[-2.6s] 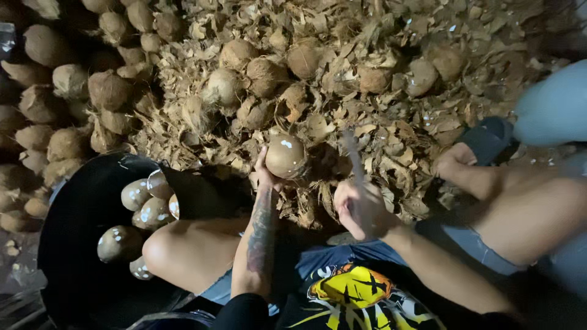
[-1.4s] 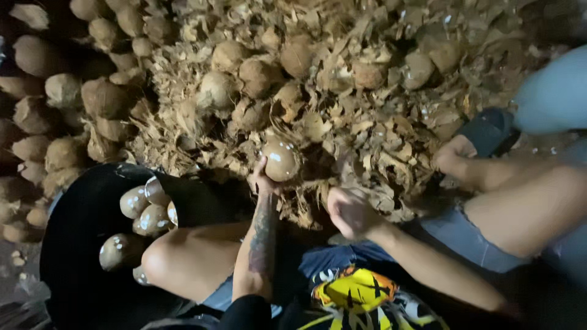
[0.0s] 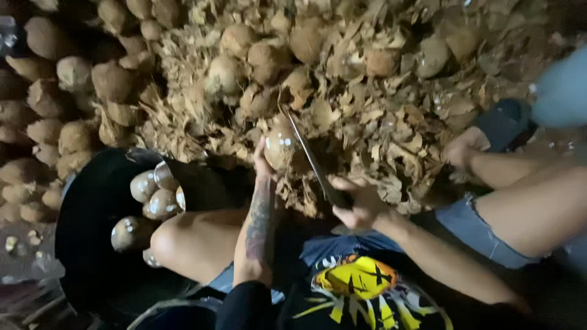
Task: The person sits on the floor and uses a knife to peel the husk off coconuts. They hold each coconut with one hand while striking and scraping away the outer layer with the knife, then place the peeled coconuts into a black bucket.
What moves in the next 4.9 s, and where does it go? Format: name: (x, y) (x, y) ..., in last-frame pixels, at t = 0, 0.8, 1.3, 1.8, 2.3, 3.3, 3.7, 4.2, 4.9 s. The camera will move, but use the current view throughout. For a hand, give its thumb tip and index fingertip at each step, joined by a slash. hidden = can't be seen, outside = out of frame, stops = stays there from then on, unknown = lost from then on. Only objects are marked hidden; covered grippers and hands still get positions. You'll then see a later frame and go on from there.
curved knife: (312, 160) (342, 175) (336, 176) (325, 167) (319, 169) (319, 166) (356, 195) (347, 191) (337, 172)
peeled coconut with white spots: (283, 149) (292, 159) (284, 146) (285, 146) (287, 147) (291, 143) (287, 143) (290, 151) (286, 147)
left hand: (261, 134)/(280, 131) (279, 138)/(291, 138) (261, 141)/(275, 136) (264, 137)/(281, 134) (266, 136)/(282, 134) (270, 138)/(285, 136) (264, 136)/(281, 131) (268, 140)/(287, 138) (259, 139)/(276, 137)
right hand: (329, 209)/(341, 211) (353, 203)/(359, 198) (336, 205)/(344, 214) (333, 201)/(348, 211) (332, 206)/(345, 209) (336, 203)/(343, 208) (331, 205)/(338, 199) (330, 211)/(337, 211) (336, 205)/(342, 211)

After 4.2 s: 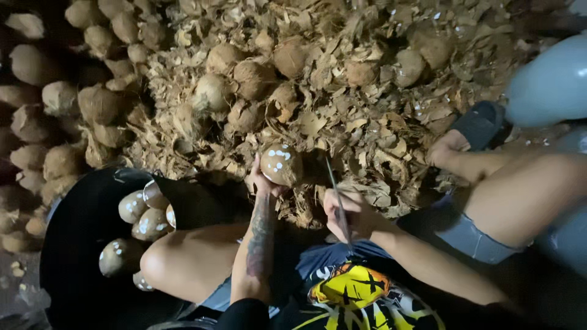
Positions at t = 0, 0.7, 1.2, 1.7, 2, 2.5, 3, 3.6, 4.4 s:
curved knife: (338, 200) (328, 182) (314, 181) (302, 178) (314, 158) (317, 156) (316, 168) (330, 153) (322, 183)
left hand: (258, 154)/(277, 151) (250, 154)/(267, 151) (260, 155)/(273, 151) (250, 158)/(262, 150) (248, 154)/(262, 147) (253, 154)/(267, 148) (260, 154)/(277, 150) (252, 151)/(270, 148) (257, 153)/(272, 148)
right hand: (323, 221)/(330, 220) (329, 216)/(335, 221) (324, 215)/(335, 222) (317, 215)/(324, 222) (321, 205)/(329, 217) (329, 204)/(336, 216) (323, 214)/(335, 230) (326, 200)/(339, 217) (329, 210)/(342, 220)

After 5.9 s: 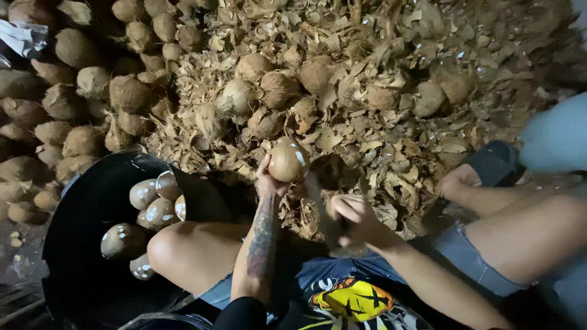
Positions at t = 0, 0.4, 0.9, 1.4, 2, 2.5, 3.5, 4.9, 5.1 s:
curved knife: (321, 206) (317, 197) (328, 179) (326, 175) (308, 213) (327, 201) (341, 195) (347, 161) (349, 148)
peeled coconut with white spots: (288, 161) (288, 173) (270, 175) (276, 175) (283, 168) (268, 172) (277, 167) (262, 172) (258, 167)
left hand: (266, 156)/(278, 152) (272, 158)/(288, 156) (265, 159)/(283, 156) (266, 159)/(282, 156) (283, 149)/(297, 149) (268, 162)/(284, 161) (279, 150)/(292, 149) stops
right hand: (323, 230)/(337, 229) (333, 235)/(339, 227) (342, 224)/(353, 227) (340, 223)/(349, 214) (337, 218)/(340, 208) (336, 227)/(347, 227) (341, 225)/(351, 222) (350, 194)/(356, 195) (350, 180)/(360, 178)

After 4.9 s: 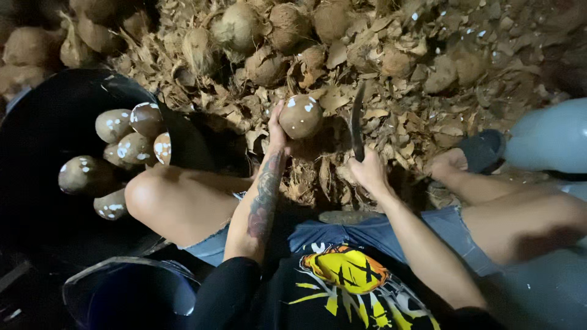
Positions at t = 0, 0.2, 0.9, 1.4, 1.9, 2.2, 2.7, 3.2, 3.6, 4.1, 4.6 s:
curved knife: (357, 124) (360, 110) (364, 112) hidden hidden hidden hidden hidden (390, 115) (498, 61) outside
peeled coconut with white spots: (300, 116) (298, 115) (287, 112) (249, 68) (258, 70) (248, 67) (56, 155) stops
left hand: (285, 98)/(297, 100) (281, 95)/(294, 98) (250, 89)/(278, 88) (105, 84)/(145, 80) (199, 153)/(198, 155) (193, 161)/(195, 164) (212, 137)/(209, 141) (134, 140)/(132, 149) (82, 152)/(79, 158) (240, 23)/(238, 15) (421, 129)/(410, 118)
right hand: (349, 159)/(353, 160) (351, 144)/(360, 144) (293, 139)/(293, 87) (267, 94)/(259, 37) (267, 101)/(252, 48) (259, 98)/(247, 44) (329, 91)/(332, 43) (412, 131)/(419, 122) (385, 154)/(398, 140) (491, 120)/(489, 108) outside

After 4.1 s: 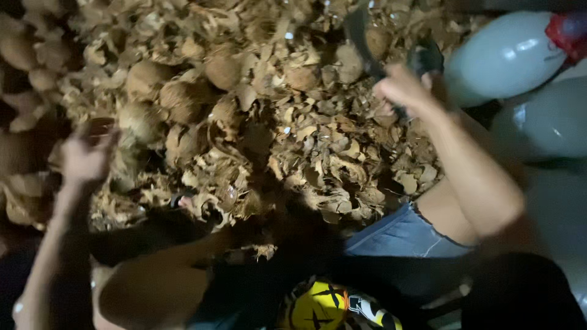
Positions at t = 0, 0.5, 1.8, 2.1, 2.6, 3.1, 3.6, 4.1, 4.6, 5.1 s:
curved knife: (363, 48) (475, 15) (402, 46) (296, 143) (269, 153) (264, 163) (331, 206) (310, 216) (301, 228) (266, 207)
small brown fibrous coconut: hidden hidden (251, 146) (205, 183) (240, 188) (228, 193) (215, 193) (228, 196) (231, 193) (231, 187)
left hand: (119, 133)/(115, 124) (348, 121)/(335, 114) (235, 144)/(244, 128) (172, 191)/(199, 169) (214, 176)/(225, 161) (199, 186)/(223, 176) (191, 185)/(214, 175) (202, 184)/(222, 177) (204, 181)/(223, 176) (208, 180)/(227, 173)
right hand: (382, 106)/(378, 93) (465, 61)/(463, 50) (369, 111)/(383, 104) (287, 216)/(296, 214) (256, 183)/(258, 185) (252, 208)/(253, 191) (277, 259)/(285, 259) (285, 253)/(289, 250) (278, 261)/(282, 253) (274, 267)/(286, 282)

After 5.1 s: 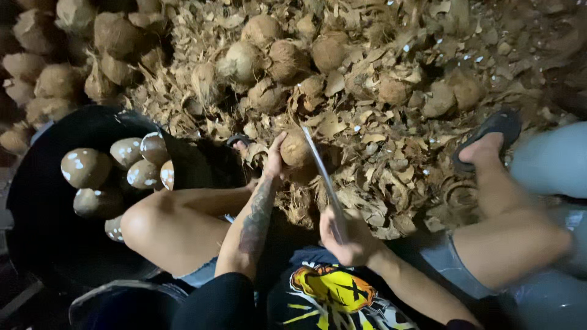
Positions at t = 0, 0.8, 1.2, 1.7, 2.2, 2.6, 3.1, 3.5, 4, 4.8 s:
curved knife: (325, 179) (315, 176) (374, 188) (350, 175) (336, 189) (332, 177) (371, 203) (363, 175) (328, 193) (347, 191)
small brown fibrous coconut: (299, 149) (293, 152) (292, 148) (295, 152) (290, 150) (298, 155) (296, 156) (297, 155) (302, 159) (313, 158)
left hand: (287, 132)/(299, 137) (285, 135)/(295, 137) (283, 132)/(295, 135) (277, 137)/(295, 139) (272, 134)/(289, 133) (284, 136)/(299, 138) (283, 135)/(296, 136) (284, 136)/(298, 139) (295, 139)/(300, 137) (304, 136)/(323, 135)
right hand: (317, 228)/(323, 246) (327, 213)/(332, 219) (334, 224)/(337, 227) (336, 214)/(345, 233) (335, 223)/(340, 238) (333, 221)/(333, 219) (339, 226)/(344, 231) (338, 226)/(340, 234) (336, 219)/(338, 221) (342, 243)/(345, 245)

